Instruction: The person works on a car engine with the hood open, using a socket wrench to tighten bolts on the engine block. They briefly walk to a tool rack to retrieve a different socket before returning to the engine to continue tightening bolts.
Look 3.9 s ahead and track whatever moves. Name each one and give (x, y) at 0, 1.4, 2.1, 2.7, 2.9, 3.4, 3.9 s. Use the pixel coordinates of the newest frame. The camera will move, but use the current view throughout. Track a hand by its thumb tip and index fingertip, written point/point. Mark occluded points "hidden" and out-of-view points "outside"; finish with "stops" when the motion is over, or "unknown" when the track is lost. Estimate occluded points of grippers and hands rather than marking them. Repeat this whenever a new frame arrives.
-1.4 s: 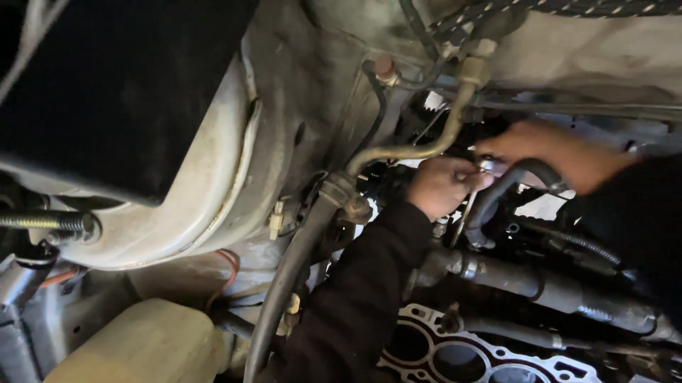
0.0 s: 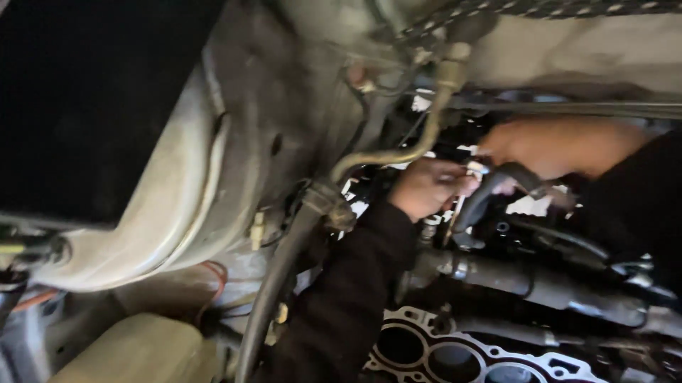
chrome ratchet wrench: (501, 178) (506, 181) (495, 155) (504, 191) (498, 194) (494, 191) (493, 189)
left hand: (477, 185)/(470, 191) (473, 187)/(472, 191) (474, 187)/(471, 188) (471, 182)/(478, 172) (468, 180)/(478, 174) (469, 180)/(466, 175) (473, 188)/(479, 170)
right hand: (502, 194)/(484, 184) (492, 184)/(489, 169) (490, 163)/(487, 144) (481, 202)/(491, 183) (477, 215)/(486, 185) (472, 205)/(479, 179) (469, 202)/(483, 173)

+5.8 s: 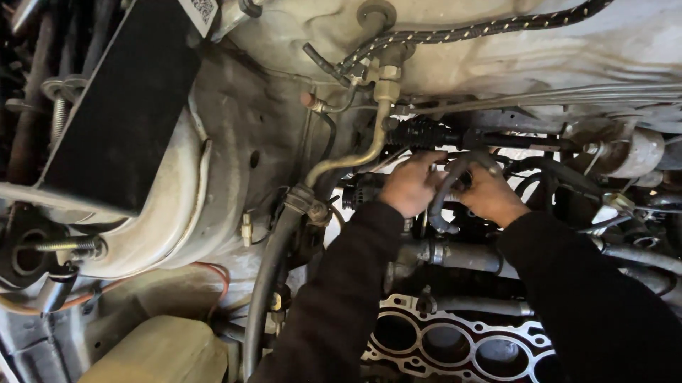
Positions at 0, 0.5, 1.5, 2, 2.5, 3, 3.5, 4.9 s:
chrome ratchet wrench: (464, 181) (466, 180) (466, 180) (465, 181) (481, 186) (491, 226) (476, 226) (470, 215)
long socket extension bar: (425, 211) (424, 208) (425, 208) (425, 207) (425, 204) (426, 207) (424, 203) (426, 187)
left hand: (449, 180)/(446, 158) (439, 176)/(439, 161) (438, 176)/(440, 162) (438, 179)/(440, 160) (434, 176)/(439, 161) (435, 184)/(440, 162) (439, 188)/(435, 162) (434, 177)/(425, 142)
right hand: (444, 195)/(456, 169) (444, 196)/(457, 168) (445, 195)/(452, 171) (443, 197)/(456, 172) (451, 204)/(470, 176) (455, 222)/(455, 229) (458, 245)/(435, 233) (444, 232)/(430, 226)

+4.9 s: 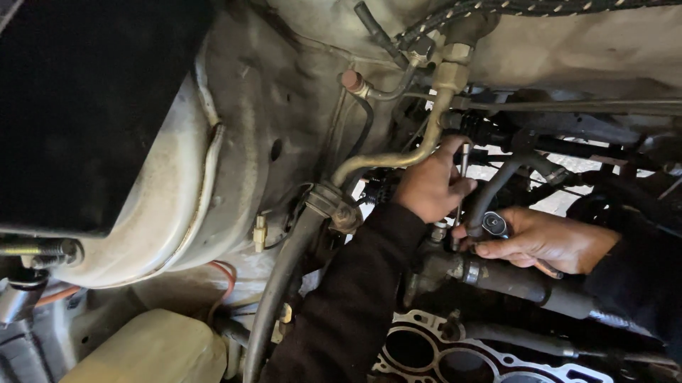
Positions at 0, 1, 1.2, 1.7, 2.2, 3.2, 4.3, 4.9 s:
chrome ratchet wrench: (509, 236) (513, 235) (513, 235) (513, 230) (512, 230) (524, 233) outside outside
long socket extension bar: (460, 196) (474, 193) (473, 194) (487, 189) (489, 194) (450, 205) outside outside
left hand: (473, 186)/(467, 143) (486, 186)/(489, 139) (486, 184)/(489, 138) (494, 192)/(506, 140) (502, 191)/(511, 136) (449, 180)/(432, 160) outside outside
right hand: (477, 252)/(459, 241) (484, 254)/(463, 238) (488, 259)/(464, 241) (490, 257)/(471, 242) (494, 257)/(479, 244) (482, 267)/(492, 235) outside outside

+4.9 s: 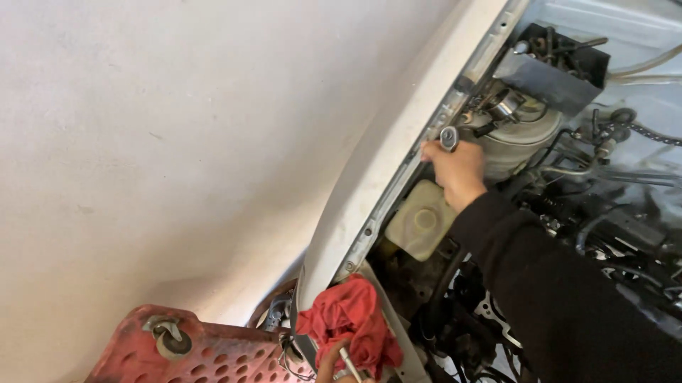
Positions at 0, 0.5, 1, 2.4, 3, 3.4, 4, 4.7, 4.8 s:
chrome ratchet wrench: (449, 141) (452, 140) (495, 301) (605, 183) (561, 205) hidden hidden hidden hidden
long socket extension bar: (351, 367) (388, 362) (461, 353) (577, 200) (544, 219) (546, 222) stops
right hand: (425, 147)/(426, 152) (423, 143)/(432, 150) (491, 308)/(492, 290) (607, 189)/(606, 178) (574, 212)/(569, 211) (577, 217)/(574, 214) (572, 211)/(564, 200) (564, 199)/(558, 190) (566, 203)/(556, 188)

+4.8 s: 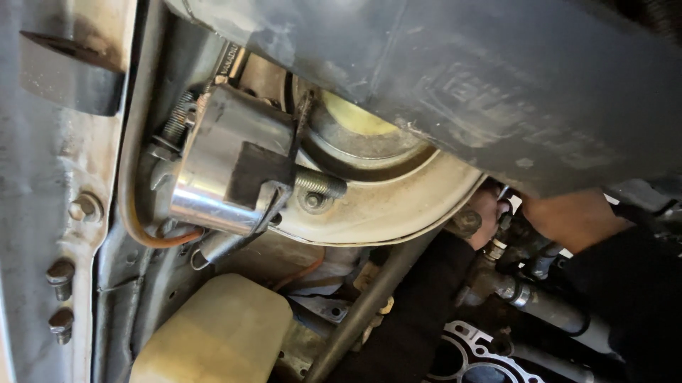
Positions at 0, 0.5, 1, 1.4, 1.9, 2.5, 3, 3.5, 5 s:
left hand: (503, 206)/(503, 191) (502, 207)/(506, 183) (503, 210)/(504, 188) (500, 195)/(502, 188) (493, 190)/(491, 197) (497, 213)/(494, 204) (489, 213)/(481, 209) (494, 214)/(484, 208) (506, 207)/(496, 203)
right hand: (527, 187)/(514, 160) (518, 191)/(510, 164) (513, 184)/(514, 173) (510, 182)/(510, 156) (503, 183)/(503, 178) (506, 193)/(514, 191) (496, 201)/(498, 197) (516, 205)/(538, 196) (502, 222)/(510, 189)

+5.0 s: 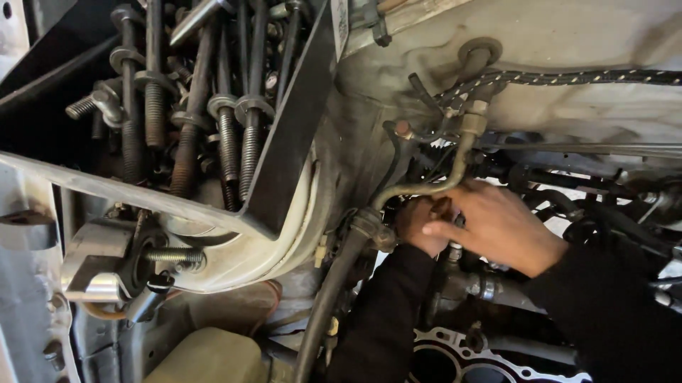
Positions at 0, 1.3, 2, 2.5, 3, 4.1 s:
chrome ratchet wrench: hidden (463, 187) (518, 206) (508, 293) (510, 293) (514, 294)
long socket extension bar: hidden (447, 221) (451, 223) (439, 242) (439, 240) (452, 226)
left hand: (457, 207)/(452, 205) (462, 209)/(449, 206) (467, 200)/(453, 189) (457, 202)/(457, 188) (460, 201)/(457, 187) (468, 201)/(465, 186)
right hand: (428, 226)/(436, 195) (480, 198)/(471, 181) (502, 208)/(512, 202) (503, 304)/(504, 281) stops

